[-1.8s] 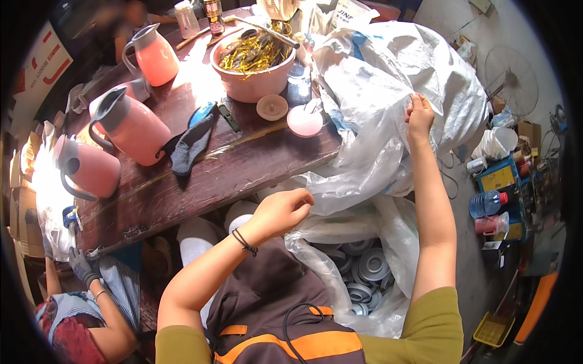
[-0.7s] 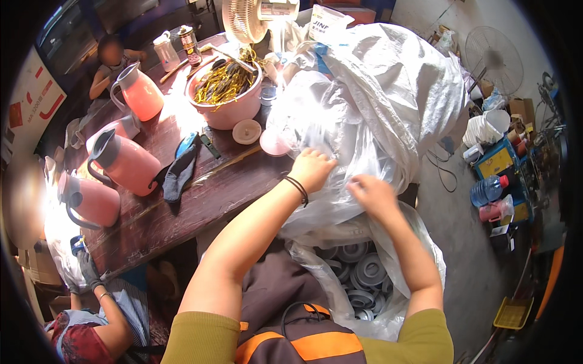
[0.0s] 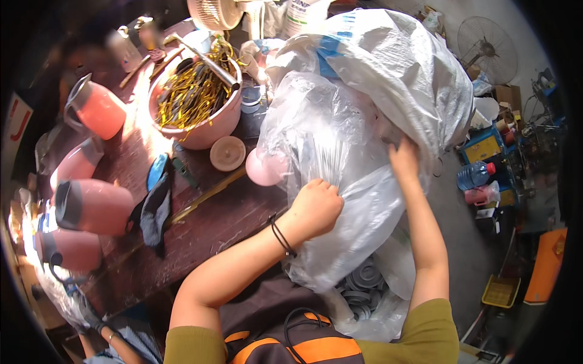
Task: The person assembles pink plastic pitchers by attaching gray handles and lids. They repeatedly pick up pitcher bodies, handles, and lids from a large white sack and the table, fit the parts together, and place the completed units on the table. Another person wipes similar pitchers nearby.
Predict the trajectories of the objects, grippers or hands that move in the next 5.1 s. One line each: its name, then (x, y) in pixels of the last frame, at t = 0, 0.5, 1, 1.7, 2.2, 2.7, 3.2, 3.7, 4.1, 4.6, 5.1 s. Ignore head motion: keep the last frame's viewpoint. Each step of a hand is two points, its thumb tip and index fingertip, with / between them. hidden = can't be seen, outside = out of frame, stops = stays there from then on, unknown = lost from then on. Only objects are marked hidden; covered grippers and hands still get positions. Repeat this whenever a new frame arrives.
large white woven sack: (396, 77) (396, 77) (396, 77) (390, 74) (398, 53) (405, 29) (400, 23) (417, 61) (413, 72) (406, 78) (404, 73)
clear plastic liner bag: (332, 173) (325, 151) (301, 159) (297, 152) (347, 130) (371, 79) (371, 56) (368, 111) (350, 114) (335, 125) (334, 121)
left hand: (329, 210)/(326, 209) (346, 188)/(339, 190) (323, 156)/(312, 165) (328, 146)/(321, 157) (341, 87)/(351, 93) (409, 80)/(404, 86) (341, 17)/(341, 26) (316, 11)/(321, 21) (360, 110)/(353, 103) (391, 135)/(389, 128) (400, 129)/(397, 132)
right hand: (392, 146)/(402, 132) (379, 166)/(391, 148) (341, 200)/(358, 165) (354, 175)/(356, 161) (395, 181)/(387, 173) (357, 44)/(345, 29) (385, 17)/outside (449, 208)/(448, 203) (441, 140)/(439, 137) (435, 148)/(435, 149) (428, 148)/(430, 148)

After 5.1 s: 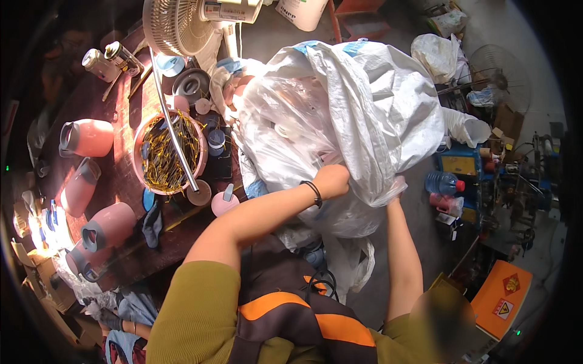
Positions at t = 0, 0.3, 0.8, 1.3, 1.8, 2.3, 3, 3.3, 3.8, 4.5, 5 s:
large white woven sack: (378, 114) (373, 108) (372, 104) (361, 118) (367, 111) (365, 114) (356, 121) (369, 120) (356, 111) (352, 114) (375, 148)
clear plastic liner bag: (296, 146) (293, 140) (309, 162) (327, 219) (295, 214) (372, 205) (337, 219) (322, 189) (322, 201) (326, 218) (333, 192)
left hand: (342, 184)/(340, 183) (345, 165)/(346, 154) (346, 190)/(339, 185) (294, 218)/(292, 213) (297, 208)/(295, 206) (285, 230)/(285, 225) (278, 137)/(276, 120) (307, 123)/(312, 107) (356, 181)/(350, 172) (369, 173)/(384, 173) (390, 154)/(375, 146)
right hand: (382, 179)/(386, 177) (373, 176)/(378, 175) (399, 174)/(406, 167) (376, 248)/(381, 232) (294, 238)/(305, 234) (466, 179)/(468, 174) (354, 231)/(369, 208) (343, 177)/(345, 165) (358, 200)/(389, 185) (376, 200)/(362, 187) (333, 214)/(343, 205)

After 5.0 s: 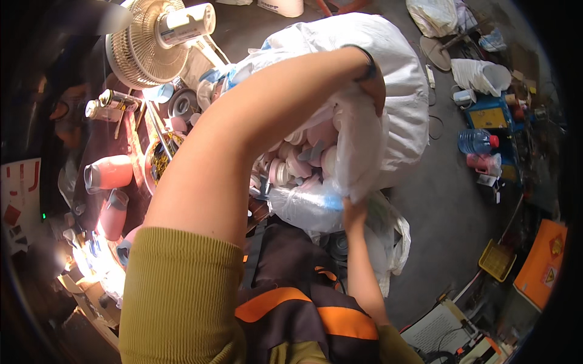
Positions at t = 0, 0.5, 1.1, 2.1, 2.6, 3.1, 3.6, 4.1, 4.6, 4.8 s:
large white woven sack: (383, 114) (342, 98) (312, 142) stops
clear plastic liner bag: (337, 173) (314, 173) (311, 192) stops
pink pitcher with gray handle: (129, 242) (129, 242) (135, 260) (252, 307) (236, 289) (236, 272) (240, 289) (233, 298) (223, 289) (225, 286)
round gray pitcher base: hidden hidden hidden hidden hidden (350, 246) (258, 290) (255, 288) (256, 286) (245, 287)
left hand: (377, 119)/(363, 114) (349, 150)/(344, 143) (141, 260)/(133, 258) (232, 328)/(232, 311) (198, 299)/(198, 285) (203, 291)/(208, 282) (215, 293)/(219, 283) (208, 311)/(206, 298) (203, 299)/(194, 292) (209, 291)/(202, 284)
right hand: (344, 195)/(354, 184) (355, 202)/(357, 197) (204, 260)/(201, 257) (273, 285)/(267, 280) (297, 256)/(295, 253) (351, 240)/(357, 239) (267, 302)/(264, 290) (262, 298)/(256, 289) (255, 286)/(249, 278) (249, 294)/(242, 280)

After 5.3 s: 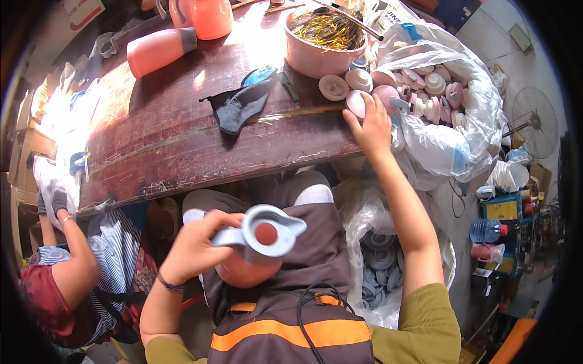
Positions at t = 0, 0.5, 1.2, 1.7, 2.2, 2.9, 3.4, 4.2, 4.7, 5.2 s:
pink pitcher with gray handle: (257, 248) (267, 246) (249, 266) (252, 242) (251, 229) (255, 225) (254, 225) (261, 250) (252, 273) (256, 241)
pink lid with gray lever: (360, 104) (329, 174) (280, 252) (284, 215) (271, 56) hidden hidden hidden hidden hidden
round beige lid piece: (333, 87) (333, 87) (333, 87) (333, 87) (333, 87) (264, 82) (243, 21) stops
pink lid with gray lever: (387, 98) (387, 98) (387, 98) (387, 98) (387, 98) (387, 98) (387, 98) (301, 233) (295, 276) (307, 210)
left hand: (228, 247)/(235, 225) (261, 242)/(256, 225) (264, 249)/(272, 232) (253, 231)/(252, 212) (240, 238)/(238, 215) (241, 236)/(238, 216) (232, 237)/(225, 238) (268, 259)/(264, 248) (261, 258)/(262, 242) (289, 263)/(286, 240)
right hand: (348, 116)/(365, 98) (313, 206)/(334, 140) (296, 271)/(272, 219) (287, 218)/(286, 179) (278, 52)/(276, 56) (267, 96)/(265, 91) (311, 101)/(314, 88) (302, 258)/(285, 214) (305, 299)/(280, 282) (299, 213)/(299, 193)

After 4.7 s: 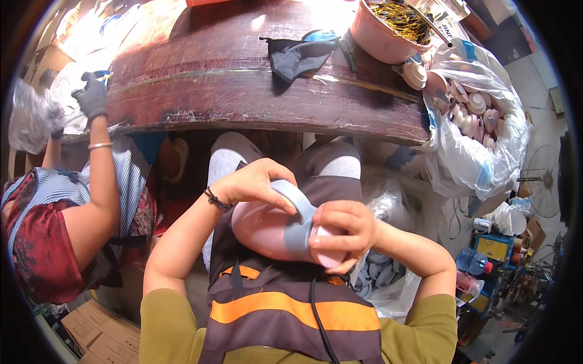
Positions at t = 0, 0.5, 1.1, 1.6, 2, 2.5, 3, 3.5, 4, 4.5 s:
pink pitcher with gray handle: (273, 229) (283, 197) (281, 223) (285, 168) (292, 165) (292, 163) (290, 162) (289, 164) (286, 164) (290, 162)
pink lid with gray lever: (330, 240) (345, 177) (330, 197) (285, 114) (292, 117) (292, 119) (295, 128) (293, 119) (282, 108) (287, 109)
bunch of round tags with gold strings: hidden hidden hidden hidden hidden hidden (380, 10) outside (379, 93) (381, 86)
left hand: (289, 215)/(292, 198) (314, 227)/(316, 202) (284, 202)/(282, 191) (279, 179)/(278, 184) (284, 180)/(283, 185) (285, 184)/(285, 189) (292, 195)/(292, 200) (288, 182)/(288, 187) (275, 173)/(277, 175) (284, 174)/(285, 174)
right hand: (328, 268)/(311, 244) (335, 178)/(335, 159) (325, 200)/(314, 175) (390, 29)/(391, 25) (379, 29)/(380, 27) outside/(411, 3) (381, 3)/(388, 8) outside (389, 88)/(397, 85) (395, 103)/(398, 103)

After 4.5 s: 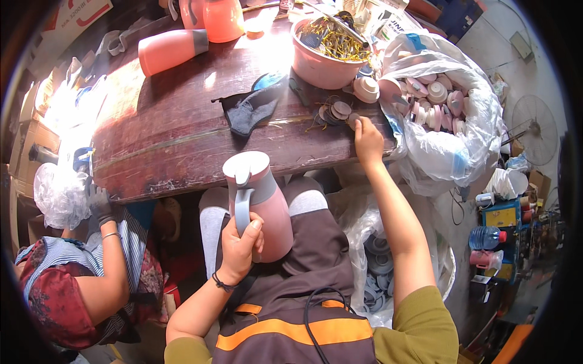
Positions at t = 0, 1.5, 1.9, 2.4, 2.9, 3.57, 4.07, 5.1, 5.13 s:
pink pitcher with gray handle: (261, 211) (247, 223) (240, 217) (246, 232) (219, 252) (130, 119) (95, 103) stops
pink pitcher with gray handle: (223, 18) (223, 18) (223, 18) (223, 18) (223, 18) (223, 18) (219, 15) (299, 269) (298, 267)
pink lid with gray lever: (246, 166) (234, 173) (224, 172) (221, 184) (220, 217) (107, 97) (74, 80) hidden hidden
round tag with gold string: (354, 121) (260, 218) (244, 224) (171, 170) (209, 220) hidden hidden hidden hidden
left hand: (257, 223)/(259, 222) (238, 233)/(242, 204) (243, 229)/(239, 209) (184, 173)/(189, 169) (189, 221)/(190, 203) (177, 157)/(161, 141) (177, 156)/(164, 144) (292, 266)/(310, 228) (293, 263)/(309, 224)
right hand: (354, 123)/(358, 121) (261, 222)/(257, 216) (253, 228)/(254, 216) (255, 243)/(253, 224) (281, 243)/(284, 223) (215, 154)/(223, 118) (210, 25)/(211, 1) (308, 234)/(311, 224) (316, 232)/(317, 222)

